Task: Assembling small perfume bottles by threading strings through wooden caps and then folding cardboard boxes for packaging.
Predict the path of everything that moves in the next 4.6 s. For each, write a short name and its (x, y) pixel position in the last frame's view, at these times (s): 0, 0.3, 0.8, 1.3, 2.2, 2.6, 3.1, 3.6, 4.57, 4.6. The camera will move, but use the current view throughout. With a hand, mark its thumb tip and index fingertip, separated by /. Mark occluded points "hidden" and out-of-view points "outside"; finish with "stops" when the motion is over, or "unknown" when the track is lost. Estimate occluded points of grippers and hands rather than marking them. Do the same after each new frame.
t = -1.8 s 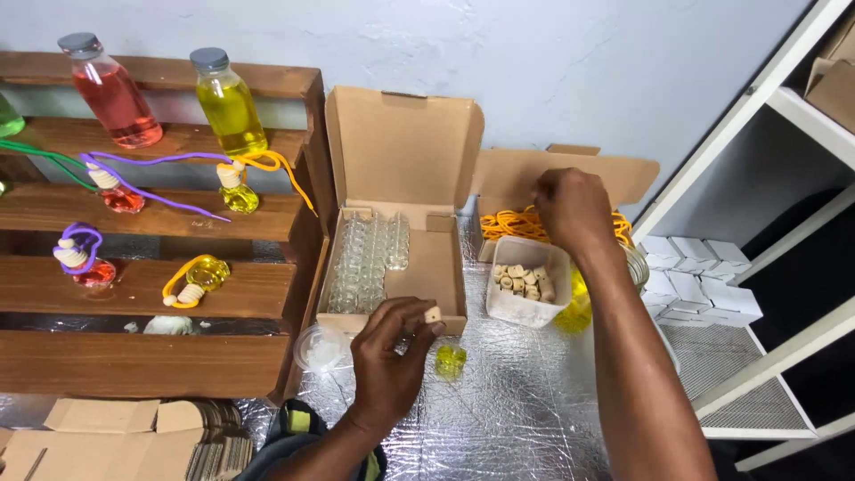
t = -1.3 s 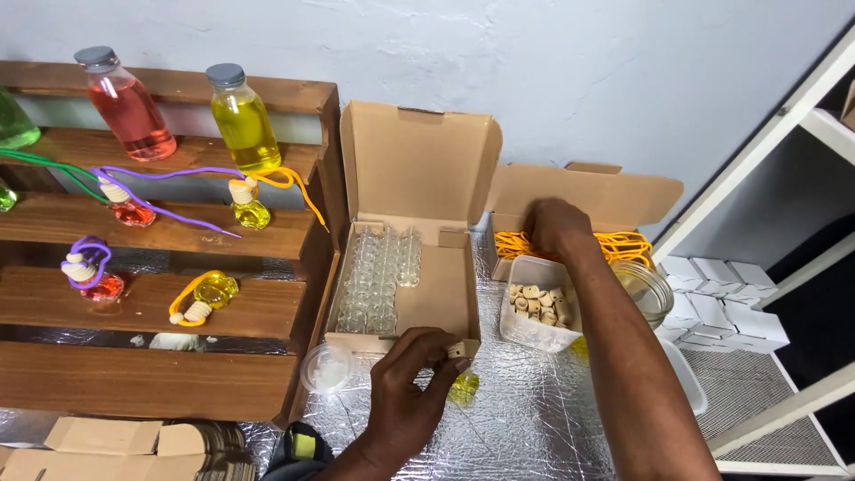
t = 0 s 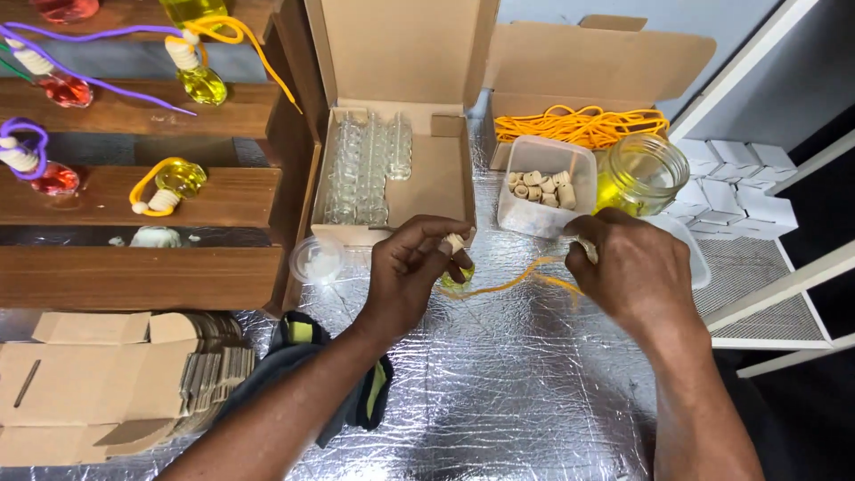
wooden bottle cap: (453, 243) (450, 234) (456, 242) (455, 235) (466, 249) (467, 249) (462, 245) (467, 250) stops
orange cord: (524, 274) (486, 296) (541, 281) (590, 302) (517, 282) (516, 281) (594, 304) stops
left hand: (452, 244)/(466, 230) (451, 244)/(452, 214) (445, 241)/(467, 225) (450, 241)/(463, 214) (462, 254)/(468, 236) (462, 253)/(469, 235) (458, 248)/(462, 230) (465, 256)/(466, 242) (473, 265)/(471, 246) (473, 266)/(471, 246)
right hand: (575, 248)/(568, 229) (534, 279)/(513, 277) (435, 341)/(440, 340) (483, 268)/(479, 253) (486, 264)/(488, 261) (487, 265)/(489, 264) (482, 269)/(475, 253) (486, 265)/(486, 269) stops

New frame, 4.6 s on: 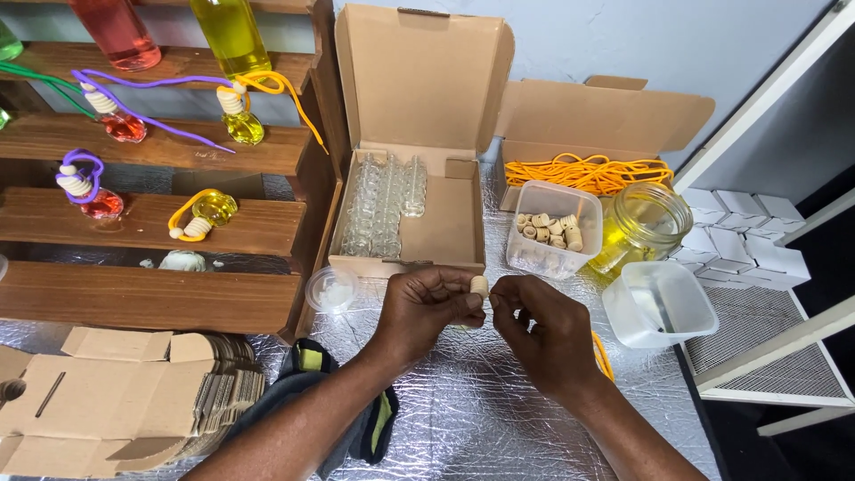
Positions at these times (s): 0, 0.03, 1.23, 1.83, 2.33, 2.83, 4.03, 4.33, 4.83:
wooden bottle cap: (480, 286) (479, 286) (480, 291) (478, 288) (481, 286) (482, 289) (483, 297) (484, 298) (486, 306)
orange cord: (598, 349) (598, 349) (539, 323) (522, 318) (522, 315) (521, 314) (594, 350) (594, 345) (527, 355)
left hand: (480, 302)/(479, 283) (481, 303)/(479, 283) (480, 296)/(487, 277) (475, 292)/(477, 278) (478, 292)/(484, 282) (479, 297)/(491, 283) (484, 316)/(486, 291) (489, 316)/(484, 287) (493, 321)/(490, 290)
right hand: (494, 300)/(495, 303) (494, 300)/(495, 303) (525, 291)/(519, 288) (505, 301)/(502, 307) (505, 296)/(503, 300) (504, 298)/(505, 305) (498, 303)/(499, 308) (500, 299)/(493, 301) (500, 303)/(488, 302)

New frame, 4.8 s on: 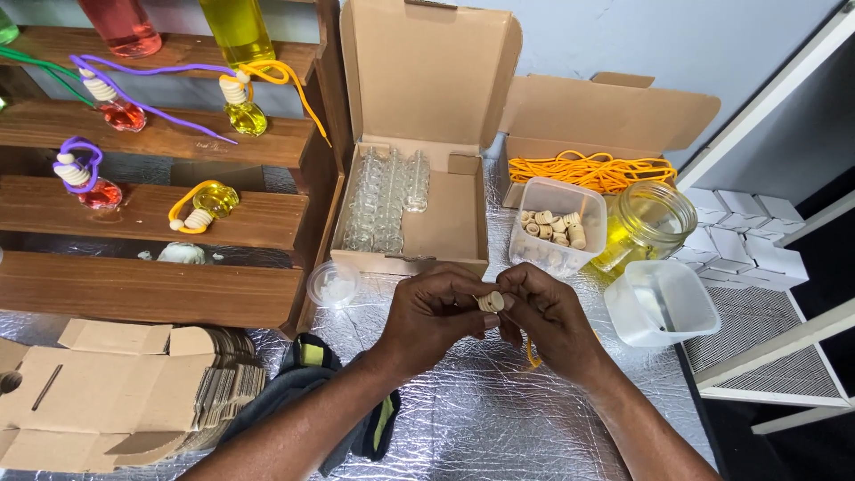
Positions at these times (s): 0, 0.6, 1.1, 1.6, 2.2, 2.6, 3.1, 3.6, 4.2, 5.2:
wooden bottle cap: (490, 302) (491, 298) (486, 287) (487, 291) (488, 290) (498, 292) (594, 249) (616, 242) (645, 231) (503, 317)
orange cord: (530, 351) (539, 354) (533, 359) (527, 363) (526, 367) (525, 342) (557, 245) (580, 238) (590, 229) (511, 351)
left hand: (498, 318)/(495, 286) (496, 315)/(492, 283) (480, 298)/(490, 272) (482, 296)/(485, 271) (476, 287)/(479, 285) (470, 288)/(474, 289) (433, 251)/(438, 255) (425, 247)/(429, 253) (420, 245)/(420, 253) (497, 322)/(498, 286)
right hand: (505, 299)/(492, 298) (502, 301)/(500, 295) (504, 297)/(493, 285) (502, 300)/(495, 286) (503, 298)/(493, 278) (491, 303)/(492, 285) (594, 248)/(592, 252) (613, 239)/(611, 245) (650, 233)/(645, 234) (507, 328)/(500, 309)

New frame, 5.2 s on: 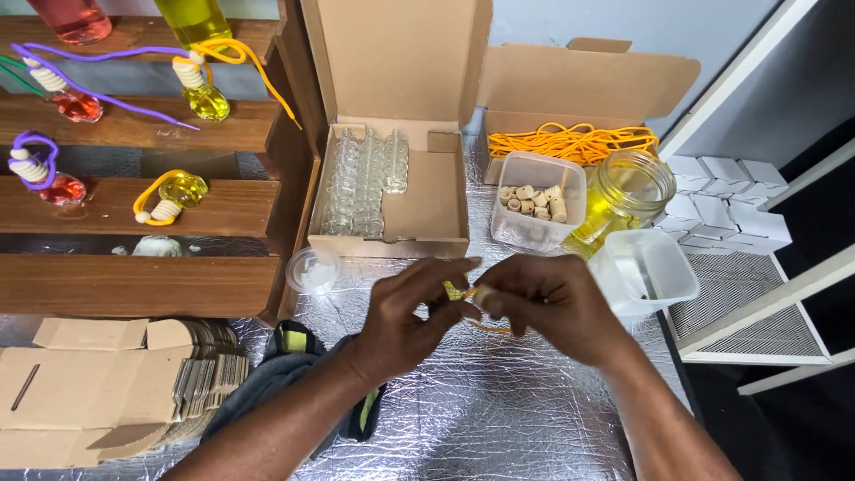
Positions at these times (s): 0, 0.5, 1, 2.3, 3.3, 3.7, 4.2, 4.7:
wooden bottle cap: (481, 294) (474, 283) (463, 270) (381, 207) (372, 205) (372, 205) (368, 204) (374, 207)
orange cord: (489, 327) (495, 331) (483, 278) (438, 252) stops
left hand: (474, 299)/(473, 263) (479, 295)/(478, 266) (469, 287)/(470, 252) (387, 210)/(384, 199) (377, 205)/(375, 203) (377, 205)/(373, 203) (372, 205)/(370, 203) (380, 207)/(377, 208)
right hand: (486, 305)/(478, 287) (481, 289)/(469, 279) (464, 304)/(443, 285) (493, 297)/(482, 309) (496, 302)/(487, 299) (499, 298)/(489, 292) (499, 300)/(492, 300) (505, 292)/(484, 289)

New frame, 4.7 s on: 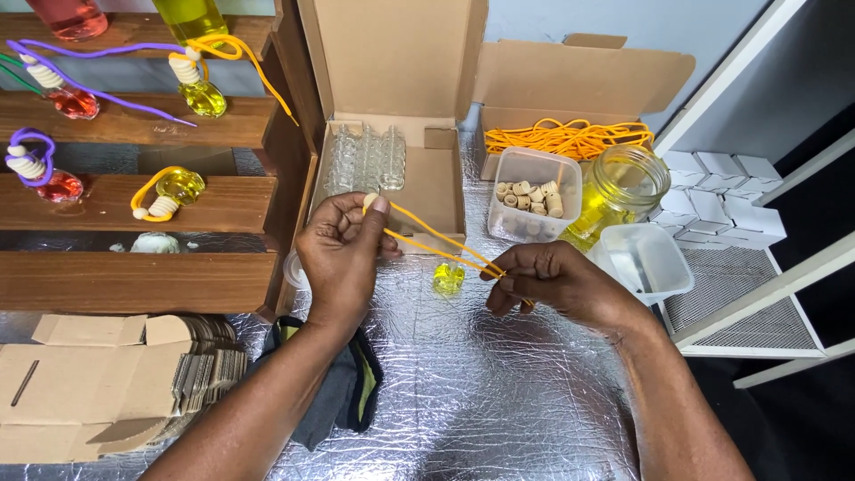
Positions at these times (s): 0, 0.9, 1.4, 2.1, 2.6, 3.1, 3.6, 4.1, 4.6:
wooden bottle cap: (371, 202) (408, 390) (394, 398) (392, 388) (392, 387) (392, 388) (390, 387) (386, 363) (383, 363)
orange cord: (436, 243) (448, 352) (438, 355) (434, 342) (437, 343) (439, 348) (431, 352) (417, 331) (420, 329)
left hand: (378, 202)/(374, 203) (462, 325)/(466, 274) (465, 294)/(477, 280) (460, 280)/(468, 272) (461, 282)/(470, 275) (458, 290)/(468, 283) (467, 293)/(477, 287) (438, 248)/(447, 246) (440, 249)/(447, 251)
right hand: (501, 286)/(481, 283) (494, 300)/(480, 286) (494, 295)/(484, 280) (496, 283)/(484, 256) (494, 279)/(478, 252) (492, 278)/(471, 270) (491, 279)/(475, 280) (570, 196)/(544, 193) (525, 210)/(512, 225)

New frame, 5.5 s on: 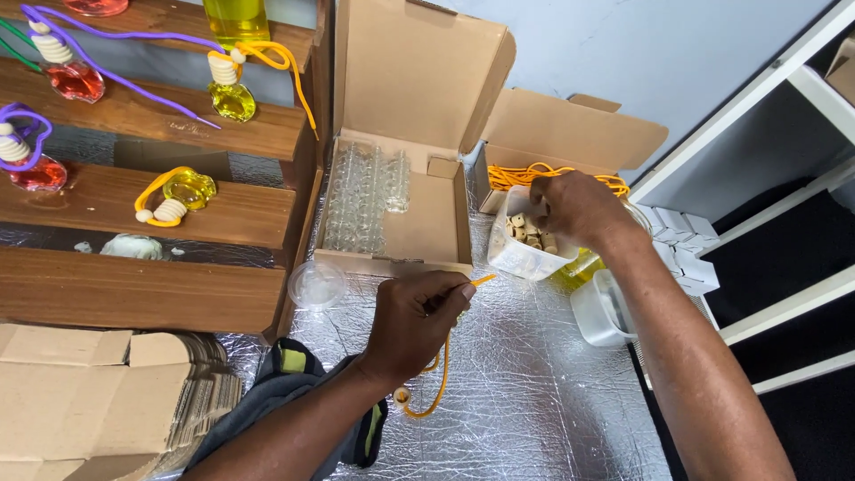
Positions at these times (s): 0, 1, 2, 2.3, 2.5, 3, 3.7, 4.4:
orange cord: (444, 361) (443, 363) (445, 376) stops
small round wooden bead: hidden hidden (530, 281) (514, 297) (514, 302) (508, 307) (509, 299) (505, 305)
left hand: (466, 283)/(476, 294) (467, 287)/(475, 297) (469, 300)/(480, 310) (476, 310)/(489, 319) stops
right hand: (541, 220)/(533, 207) (512, 270)/(505, 260) (540, 295)/(532, 278) (517, 306)/(519, 293) (516, 309)/(516, 297) (509, 312)/(508, 302) (511, 304)/(508, 296) (503, 310)/(502, 300)

